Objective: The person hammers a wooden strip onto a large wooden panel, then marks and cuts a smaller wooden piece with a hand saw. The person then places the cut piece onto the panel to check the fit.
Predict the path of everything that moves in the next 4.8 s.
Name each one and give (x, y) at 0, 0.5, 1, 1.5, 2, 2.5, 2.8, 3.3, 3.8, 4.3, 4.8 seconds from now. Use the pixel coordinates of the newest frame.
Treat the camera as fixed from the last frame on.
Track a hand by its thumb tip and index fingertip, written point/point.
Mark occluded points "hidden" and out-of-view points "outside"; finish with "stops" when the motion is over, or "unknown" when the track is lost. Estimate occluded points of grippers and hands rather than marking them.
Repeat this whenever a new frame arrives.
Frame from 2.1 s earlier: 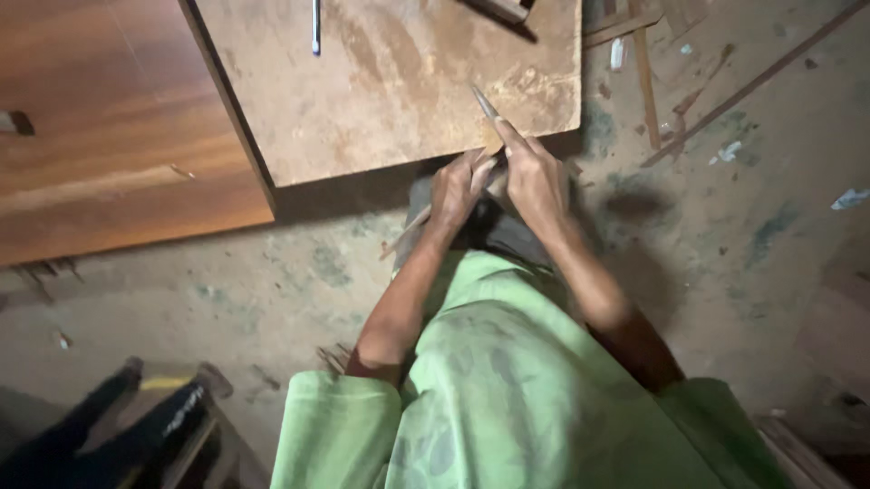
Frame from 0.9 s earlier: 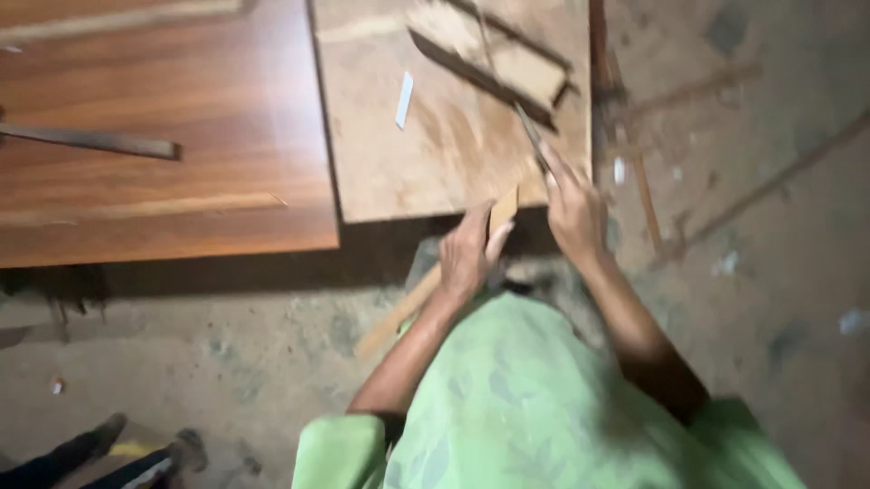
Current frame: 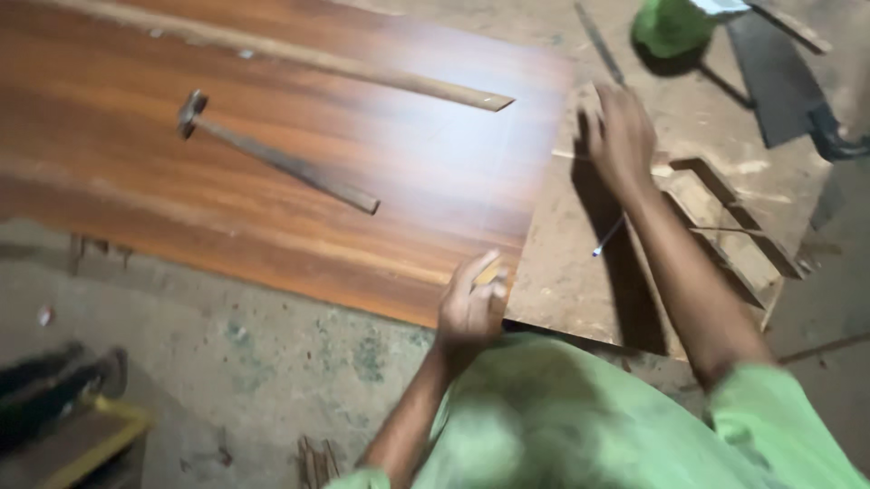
short mitred wooden strip: (485, 277) (485, 351) (584, 374) (629, 406) (606, 410) (599, 401) (565, 369) (562, 238) (551, 209) (550, 207) (549, 225)
metal file: (600, 46) (695, 37) stops
blue and white pencil: (609, 235) hidden hidden hidden (608, 394) (577, 415) (558, 407) (569, 264) (549, 242) (549, 246) (535, 287)
left hand: (494, 295)/(491, 286) (500, 275)/(522, 231) (589, 333)/(613, 331) (672, 423)/(708, 405) (677, 396)/(681, 392) (668, 345)/(675, 363) (622, 295)/(594, 302) (550, 243)/(580, 216) (535, 200)/(569, 183) (535, 194)/(569, 180) (540, 194)/(571, 181)
right hand: (594, 114)/(602, 81) (630, 214)/(632, 192) (564, 374)/(577, 359) (574, 390)/(580, 388) (574, 405)/(582, 404) (566, 417)/(575, 408) (539, 390)/(566, 392) (542, 263)/(570, 254) (530, 238)/(556, 226) (530, 235)/(556, 223) (524, 268)/(563, 259)

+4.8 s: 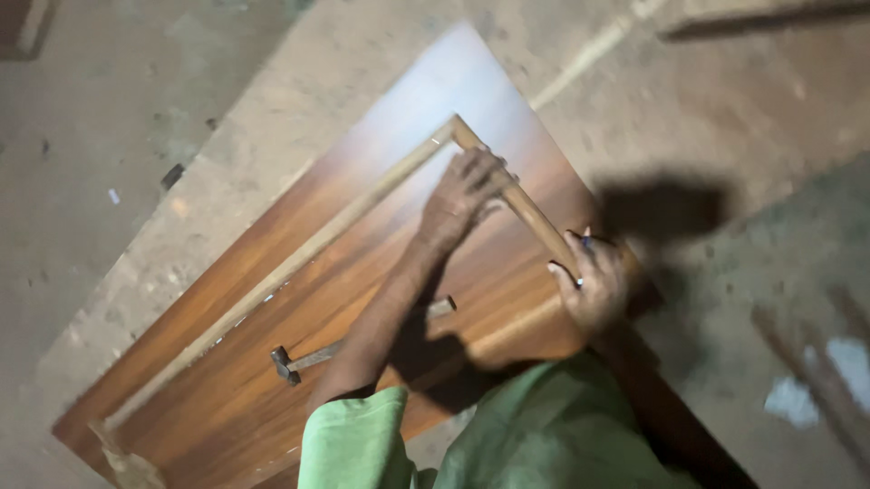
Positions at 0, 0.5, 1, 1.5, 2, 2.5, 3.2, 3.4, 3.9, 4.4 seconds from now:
short mitred wooden strip: (533, 215) (539, 209) (540, 206) (542, 207) (557, 224) (545, 223) (544, 221) (544, 223) (542, 224) (550, 238)
blue and white pencil: (585, 244) (631, 266) (623, 266) (630, 265) (639, 300) (631, 296) (631, 294) (630, 294) (629, 296) (632, 307)
left hand: (501, 198)/(511, 168) (488, 184)/(490, 152) (503, 187)/(493, 148) (506, 187)/(493, 147) (520, 205)/(520, 164) (510, 210)/(512, 169) (510, 210)/(513, 169) (510, 212)/(513, 170) (511, 213)/(512, 171) (513, 215)/(519, 176)
right hand: (553, 262)/(573, 228) (597, 284)/(612, 260) (593, 283)/(608, 259) (599, 279)/(613, 255) (608, 305)/(625, 283) (602, 310)/(616, 288) (600, 307)/(616, 287) (599, 309)/(615, 287) (597, 310)/(611, 291) (602, 323)/(619, 301)

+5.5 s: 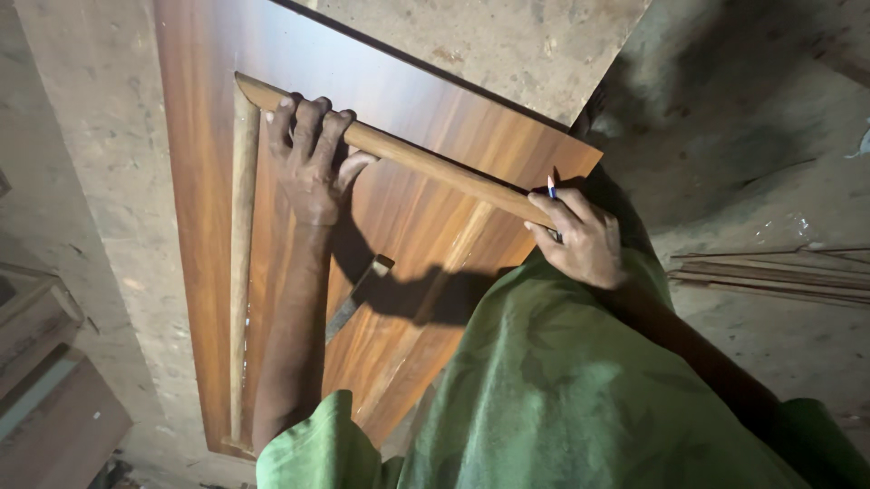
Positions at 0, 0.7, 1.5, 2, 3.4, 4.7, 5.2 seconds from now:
short mitred wooden strip: (421, 159) (415, 157) (423, 159) (416, 161) (416, 162) (433, 143) (530, 149)
blue and white pencil: (553, 200) (577, 195) (553, 201) (549, 202) (535, 231) (569, 180) (610, 64)
left hand: (378, 156)/(345, 119) (377, 154)/(346, 117) (382, 153)/(348, 118) (379, 158)/(344, 122) (387, 164)/(364, 124) (383, 137)/(379, 100) (529, 179)/(521, 139)
right hand: (527, 224)/(532, 197) (545, 231)/(562, 170) (537, 191)/(534, 185) (532, 195)/(528, 189) (499, 226)/(493, 218) (535, 205)/(533, 186) (645, 128)/(622, 85)

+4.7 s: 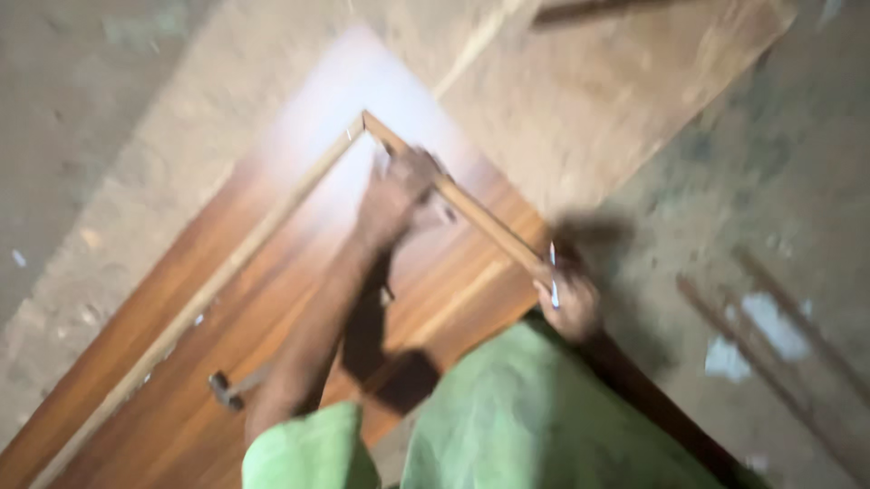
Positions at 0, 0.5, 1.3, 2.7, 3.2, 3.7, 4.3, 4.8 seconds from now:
short mitred wooden strip: (469, 206) (555, 224) (516, 256) outside outside outside outside outside
blue and white pencil: (553, 276) (618, 195) (539, 78) stops
wooden mitre box: (598, 8) (598, 8) (629, 34) (689, 48) stops
left hand: (432, 190)/(443, 160) (553, 245)/(554, 213) (540, 300)/(513, 288) outside outside outside outside outside
right hand: (535, 280)/(539, 263) (636, 233)/(624, 199) (712, 29)/outside outside outside outside outside/(860, 29) outside/(864, 60)

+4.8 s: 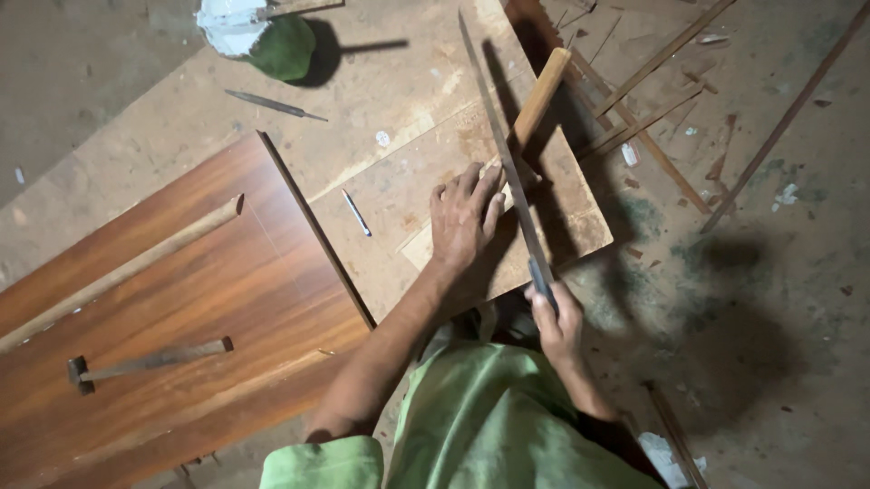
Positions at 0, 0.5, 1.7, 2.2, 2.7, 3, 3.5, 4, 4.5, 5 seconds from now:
short mitred wooden strip: (506, 158) (502, 159) (500, 157) (499, 167) (502, 172) (501, 167) (495, 167) (493, 154) (493, 160) (496, 173)
hand saw with black handle: (513, 174) (523, 212) (532, 256) (528, 247) (507, 161) (525, 218) (542, 263) (548, 269) (546, 264) (527, 238)
right hand: (536, 297)/(530, 297) (549, 327)/(541, 311) (553, 399)/(546, 392) (547, 374)/(540, 362) (534, 291)/(531, 269) (552, 354)/(555, 335) (568, 394)/(560, 384) (575, 414)/(568, 405) (570, 399)/(565, 387) (553, 358)/(549, 334)

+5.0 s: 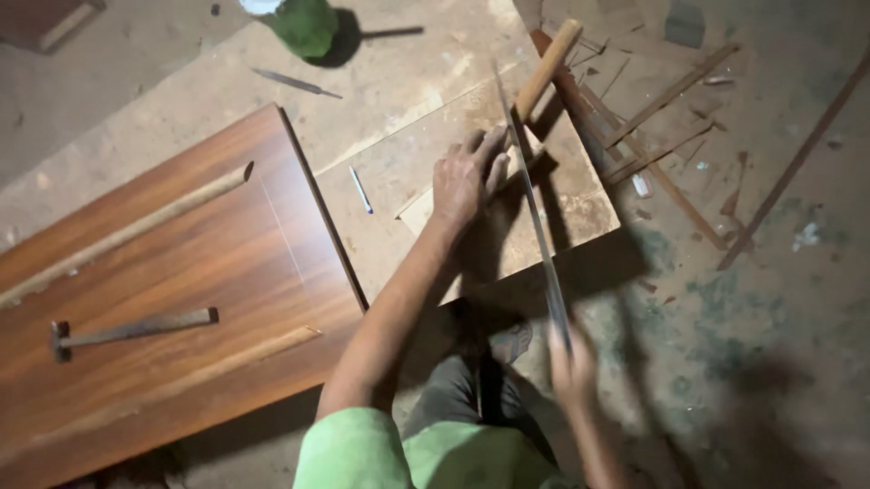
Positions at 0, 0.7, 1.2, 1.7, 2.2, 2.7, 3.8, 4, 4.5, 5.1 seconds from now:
short mitred wooden strip: (506, 133) (503, 135) (498, 109) (495, 115) (495, 119) (496, 126) (492, 133) (496, 124) stops
hand saw with black handle: (533, 211) (563, 299) (526, 143) (503, 99) (519, 157) (540, 236) (535, 247) (493, 64) stops
right hand: (552, 320)/(550, 298) (584, 407)/(578, 402) (540, 266)/(530, 267) (520, 215)/(518, 220) (544, 273)/(543, 258) (562, 364)/(563, 340) (559, 369)/(556, 352) (520, 177)/(520, 163) stops

